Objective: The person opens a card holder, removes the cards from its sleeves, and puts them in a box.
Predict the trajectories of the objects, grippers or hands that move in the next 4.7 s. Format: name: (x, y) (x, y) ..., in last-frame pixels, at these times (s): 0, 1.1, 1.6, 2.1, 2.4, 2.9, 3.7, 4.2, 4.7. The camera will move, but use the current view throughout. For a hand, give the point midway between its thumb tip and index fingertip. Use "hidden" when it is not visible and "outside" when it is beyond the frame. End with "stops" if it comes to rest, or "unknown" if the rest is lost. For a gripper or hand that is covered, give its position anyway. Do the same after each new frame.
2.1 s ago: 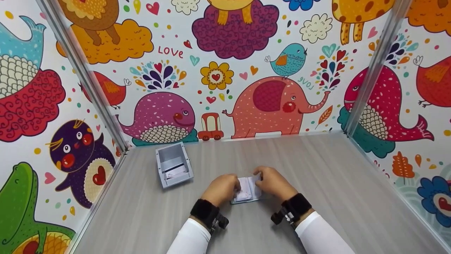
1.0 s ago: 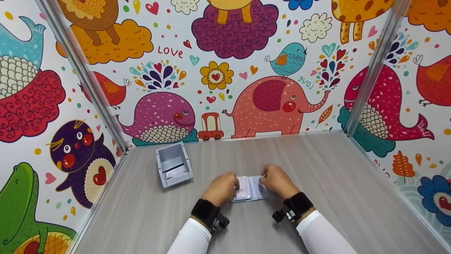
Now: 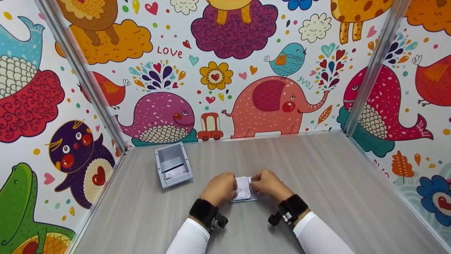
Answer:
pale pink printed card with black stripe: (242, 188) (245, 186) (247, 185) (247, 186) (250, 183) (256, 173) (246, 169) (245, 170) (222, 161)
left hand: (235, 195) (238, 195) (236, 195) (236, 195) (237, 196) (239, 193) (240, 169) (241, 171) (221, 164)
right hand: (251, 187) (250, 188) (251, 186) (252, 187) (256, 184) (259, 173) (250, 174) (248, 174) (254, 178)

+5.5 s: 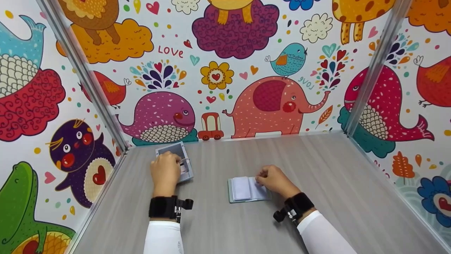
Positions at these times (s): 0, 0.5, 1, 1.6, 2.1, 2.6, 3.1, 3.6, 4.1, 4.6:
pale pink printed card with black stripe: (180, 162) (178, 166) (176, 168) stops
left hand: (178, 165) (172, 171) (175, 171) (183, 175) (206, 165) (227, 189) (230, 192) (233, 192) stops

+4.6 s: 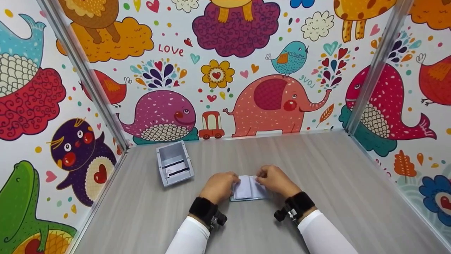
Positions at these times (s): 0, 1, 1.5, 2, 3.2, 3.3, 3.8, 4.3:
right hand: (256, 183) (256, 183) (252, 184) (249, 191) (264, 182) (263, 183) (253, 185) (253, 184)

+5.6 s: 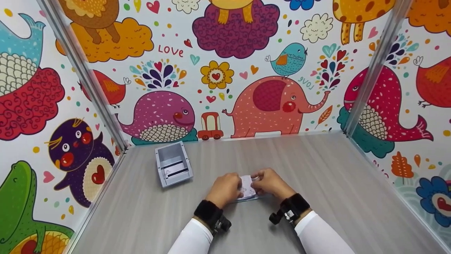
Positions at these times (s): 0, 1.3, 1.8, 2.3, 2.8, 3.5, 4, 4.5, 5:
pale pink printed card with black stripe: (247, 186) (258, 178) (252, 171) (248, 169) (247, 169) (247, 170) (247, 170) (246, 168) (228, 159)
left hand: (241, 195) (240, 196) (238, 188) (237, 172) (241, 170) (242, 171) (243, 172) (242, 171) (226, 163)
right hand: (251, 186) (261, 179) (258, 173) (255, 173) (252, 175) (251, 174) (250, 174) (250, 175) (253, 177)

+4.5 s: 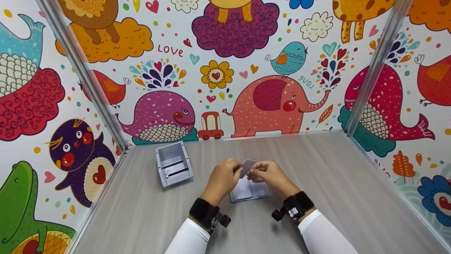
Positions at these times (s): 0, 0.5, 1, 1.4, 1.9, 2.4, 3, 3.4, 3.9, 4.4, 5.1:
pale pink printed card with black stripe: (246, 168) (228, 158) (206, 152) (188, 156) (178, 161) (177, 163) (175, 166) (175, 167) stops
left hand: (242, 171) (226, 162) (205, 156) (187, 159) (174, 165) (171, 170) (177, 175) (179, 173) (189, 158) (223, 175) (236, 189)
right hand: (250, 174) (253, 177) (254, 181) (253, 182) stops

